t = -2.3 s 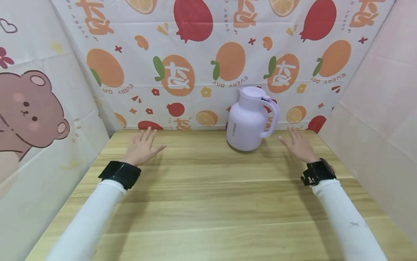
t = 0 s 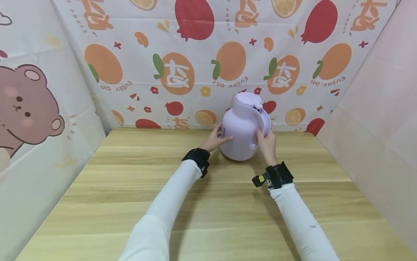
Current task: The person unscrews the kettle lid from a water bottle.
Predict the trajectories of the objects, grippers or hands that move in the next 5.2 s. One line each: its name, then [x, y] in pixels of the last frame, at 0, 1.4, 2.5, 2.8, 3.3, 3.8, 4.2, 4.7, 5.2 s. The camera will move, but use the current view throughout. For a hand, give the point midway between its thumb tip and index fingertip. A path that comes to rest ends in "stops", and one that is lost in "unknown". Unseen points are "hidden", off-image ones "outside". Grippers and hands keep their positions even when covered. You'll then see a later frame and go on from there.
lavender thermos kettle: [242, 130] [233, 136] [228, 142] [226, 143] [223, 146] [222, 149] [221, 152] [219, 155] [217, 158]
lavender and white kettle lid: [249, 100] [240, 104] [235, 109] [233, 111] [230, 113] [228, 116] [226, 119] [223, 122] [221, 124]
left hand: [216, 129] [207, 135] [201, 140] [199, 141] [195, 144] [191, 147] [190, 149] [187, 152] [184, 155]
right hand: [247, 129] [238, 136] [230, 147] [225, 150] [221, 156] [215, 163] [210, 166] [205, 172] [202, 177]

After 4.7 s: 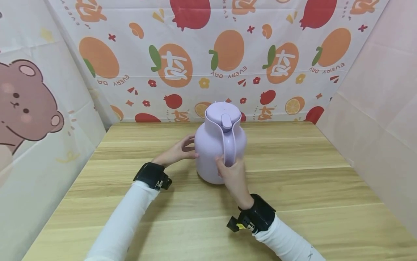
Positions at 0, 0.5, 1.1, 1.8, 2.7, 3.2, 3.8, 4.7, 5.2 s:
left hand: [188, 144] [185, 148] [184, 150] [180, 135] [223, 132] [222, 131] [223, 130] [229, 127] [216, 124]
right hand: [207, 163] [203, 168] [201, 172] stops

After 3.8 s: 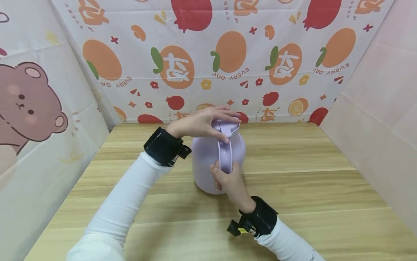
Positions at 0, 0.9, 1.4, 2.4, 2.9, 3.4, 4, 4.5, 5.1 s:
left hand: [224, 133] [229, 129] [217, 127] [213, 127] [215, 125] [218, 124] [208, 124] [211, 126] [218, 124]

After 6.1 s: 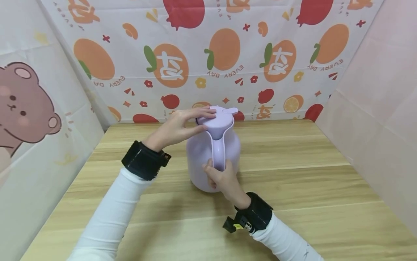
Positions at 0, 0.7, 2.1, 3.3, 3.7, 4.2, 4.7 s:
left hand: [200, 124] [204, 124] [195, 121] [200, 124] [203, 125] [208, 124] [214, 123]

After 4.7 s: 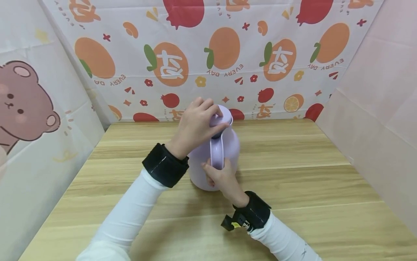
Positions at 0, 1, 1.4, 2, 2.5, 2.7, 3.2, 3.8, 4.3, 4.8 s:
left hand: [213, 121] [197, 121] [199, 122] [204, 122] [207, 122] [193, 110] [189, 117] [192, 123] [198, 125] [208, 123]

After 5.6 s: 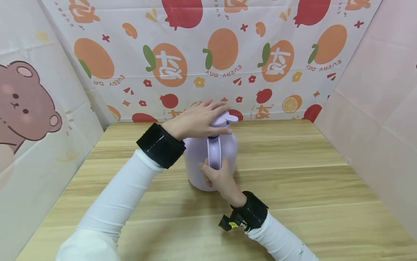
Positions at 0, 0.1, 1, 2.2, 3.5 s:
lavender and white kettle lid: [212, 116] [212, 115] [212, 111] [172, 100] [150, 133]
left hand: [219, 119] [220, 119] [219, 111] [153, 82] [128, 122]

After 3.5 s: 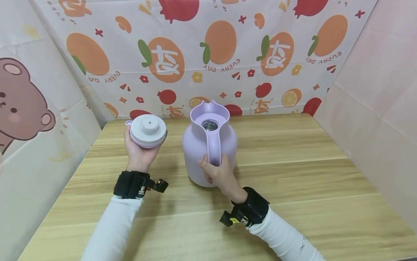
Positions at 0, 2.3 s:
lavender and white kettle lid: [148, 131] [153, 163]
left hand: [124, 120] [129, 155]

